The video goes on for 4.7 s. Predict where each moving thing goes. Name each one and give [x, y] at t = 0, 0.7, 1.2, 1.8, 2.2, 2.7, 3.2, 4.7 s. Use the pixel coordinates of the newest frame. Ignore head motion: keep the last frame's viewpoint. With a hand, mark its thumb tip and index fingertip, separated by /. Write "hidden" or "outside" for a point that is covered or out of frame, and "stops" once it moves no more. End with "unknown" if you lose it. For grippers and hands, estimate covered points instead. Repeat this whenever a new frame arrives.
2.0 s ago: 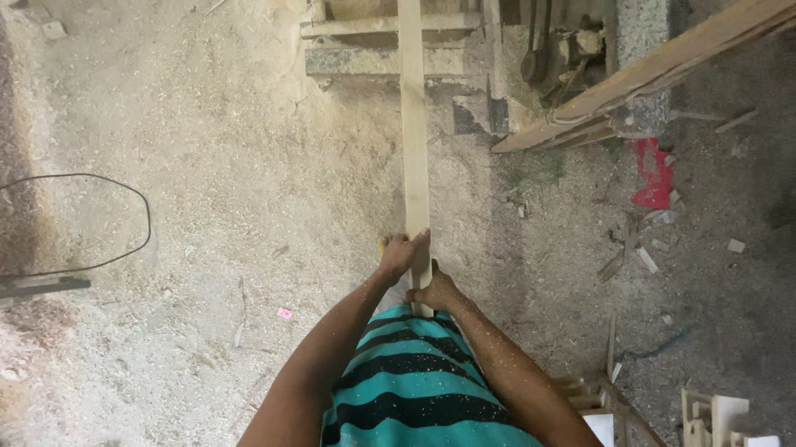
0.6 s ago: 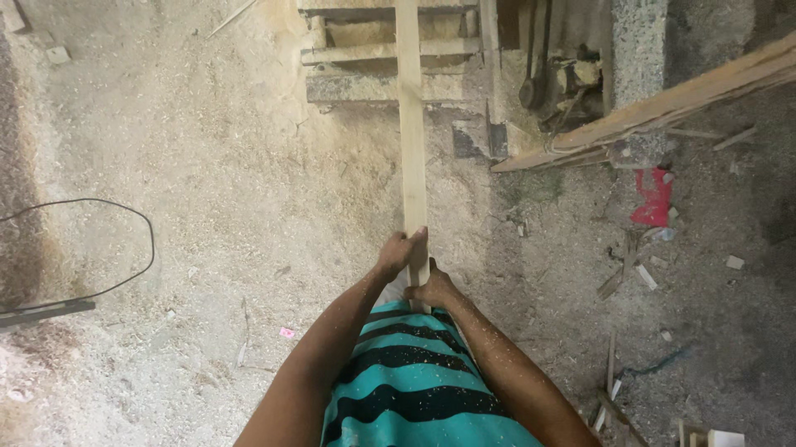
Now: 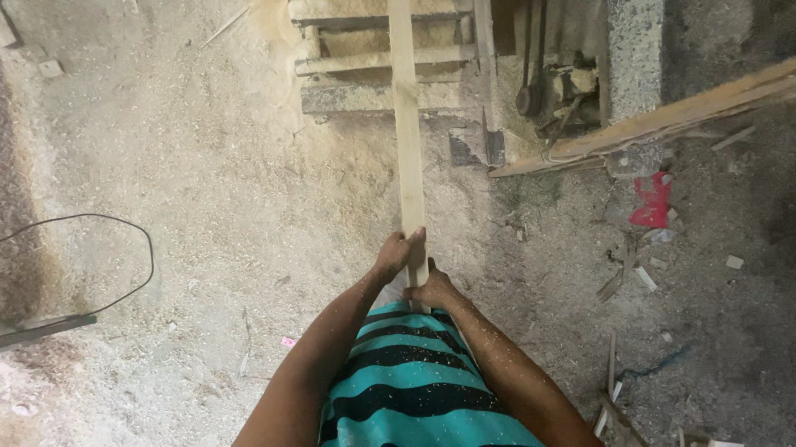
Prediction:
thick pale wooden plank: [408, 143] [410, 128] [409, 112] [411, 116] [409, 93] [408, 70] [408, 48] [403, 6]
left hand: [421, 229]/[418, 243] [422, 212]/[415, 225] [423, 192]/[413, 206] [425, 194]/[416, 212] [423, 183]/[417, 200] [421, 162]/[412, 179] [419, 140]/[407, 160] [415, 80]/[404, 109]
right hand: [406, 295]/[426, 264] [407, 280]/[425, 247] [407, 262]/[428, 232] [406, 261]/[424, 231] [403, 248]/[426, 218] [402, 230]/[425, 202] [400, 209]/[424, 188] [395, 154]/[417, 133]

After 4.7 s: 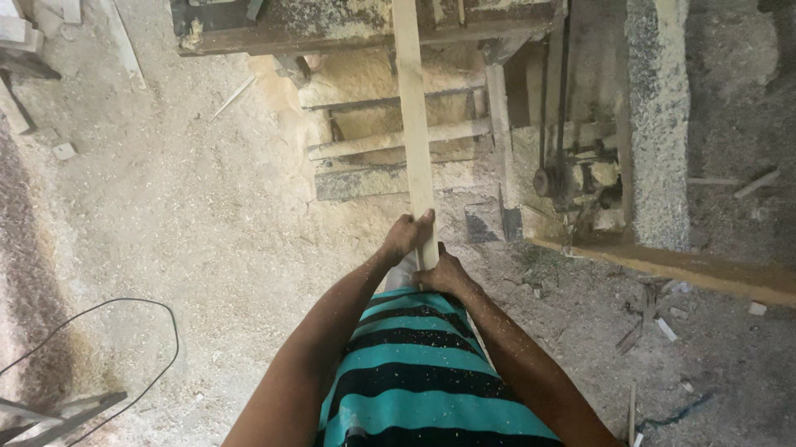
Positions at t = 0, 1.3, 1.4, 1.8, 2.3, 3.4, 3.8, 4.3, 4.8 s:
thick pale wooden plank: [415, 130] [544, 94] [544, 94] [544, 94] [544, 94] [544, 94] outside outside outside
left hand: [431, 211]/[421, 227] [248, 109]/[259, 119] [211, 91]/[222, 98] outside outside outside outside outside outside
right hand: [414, 279]/[434, 246] [329, 135]/[356, 121] [265, 128]/[293, 109] outside outside outside outside outside outside

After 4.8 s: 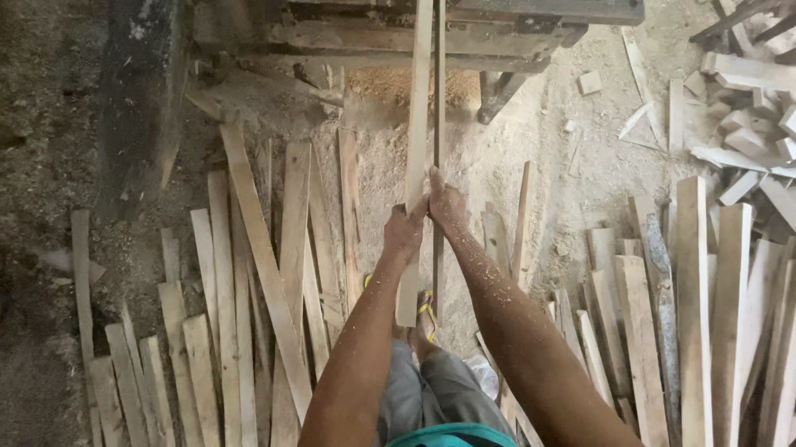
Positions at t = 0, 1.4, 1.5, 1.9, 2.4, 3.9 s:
thick pale wooden plank: [417, 143] [408, 204] [408, 209] [407, 221] [404, 243] [394, 322]
thin wooden slat: [439, 143] [438, 204] [438, 210] [439, 222] [439, 242] [438, 325]
left hand: [427, 200]/[406, 209] [418, 269]/[400, 272] [418, 274]/[402, 276] [418, 293]/[401, 294] [414, 325]/[398, 319] [405, 416]/[387, 399]
right hand: [418, 174]/[426, 143] [428, 238]/[426, 266] [425, 244]/[425, 267] [430, 265]/[428, 290] [421, 309]/[425, 290] [430, 392]/[427, 406]

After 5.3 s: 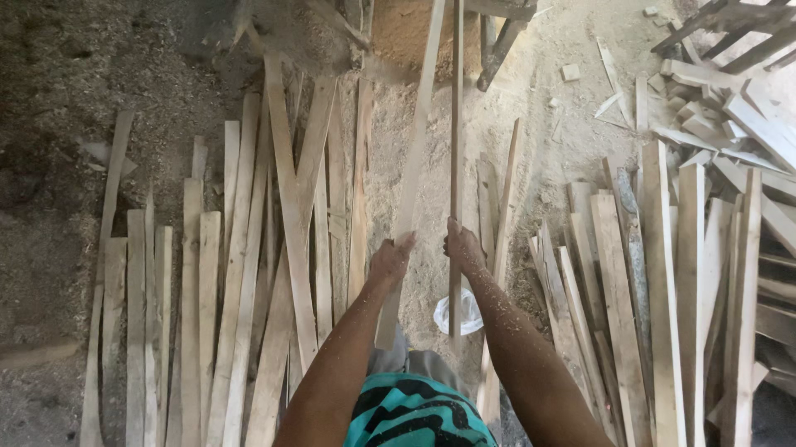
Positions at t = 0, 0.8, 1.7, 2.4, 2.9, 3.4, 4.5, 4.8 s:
thick pale wooden plank: [417, 143] [409, 186] [400, 239] [402, 254] [403, 279] [397, 307] [398, 315] [406, 261]
thin wooden slat: [456, 149] [455, 196] [453, 250] [454, 272] [449, 294] [445, 326] [475, 397] [485, 335]
left hand: [414, 236]/[391, 244] [410, 271]/[390, 278] [400, 319]/[381, 324] [402, 348]/[386, 347] [403, 374]/[388, 373] [402, 408]/[381, 395] [379, 412]/[393, 413] [390, 363]/[396, 356]
right hand: [451, 214]/[444, 238] [447, 251]/[442, 275] [442, 312]/[444, 307] [443, 345]/[452, 317] [441, 371]/[454, 340] [432, 396]/[438, 369] outside outside/[506, 413]

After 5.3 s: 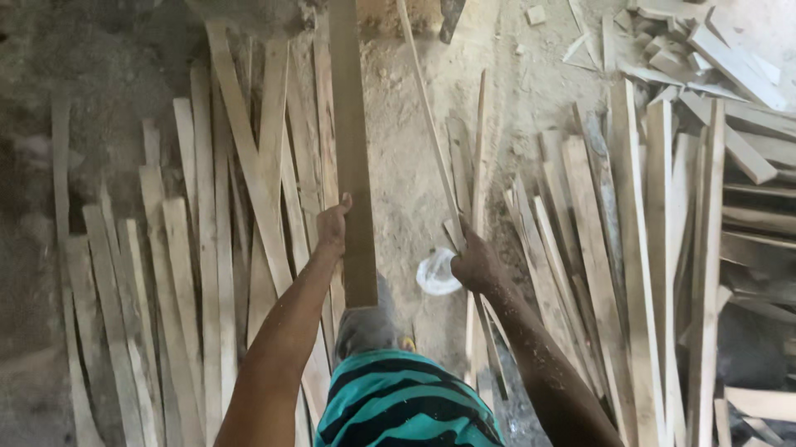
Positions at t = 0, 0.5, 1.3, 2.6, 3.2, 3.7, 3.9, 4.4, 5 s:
thick pale wooden plank: [352, 143] outside outside stops
thin wooden slat: [445, 180] [420, 21] [509, 34] outside outside outside outside outside outside
left hand: [349, 190]/[354, 205] [337, 11]/[324, 32] [504, 42]/[494, 52] outside outside outside outside outside outside
right hand: [462, 257]/[463, 214] [441, 124]/[445, 81] [550, 152]/[594, 130] outside outside outside outside outside outside

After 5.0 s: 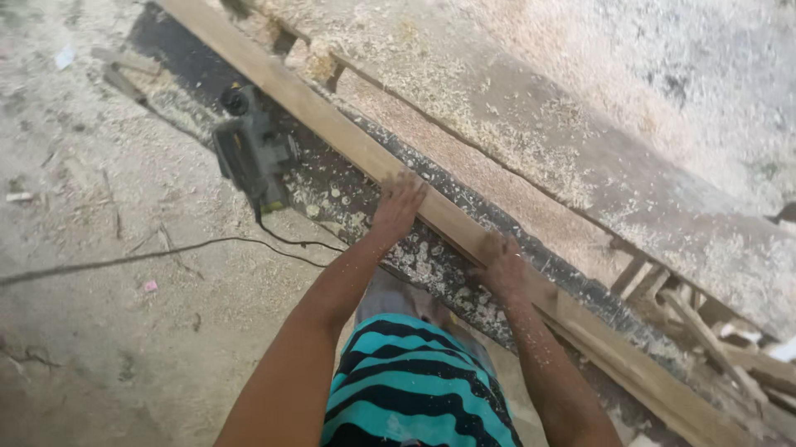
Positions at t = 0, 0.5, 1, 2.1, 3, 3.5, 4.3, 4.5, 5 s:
thin wooden slat: [354, 147] [334, 137] [369, 159] hidden hidden hidden hidden hidden hidden
left hand: [408, 208]/[426, 179] [404, 197]/[416, 182] [443, 231]/[461, 202] outside outside outside outside outside outside
right hand: [473, 273]/[498, 232] [495, 286]/[506, 261] [516, 314]/[536, 284] outside outside outside outside outside outside

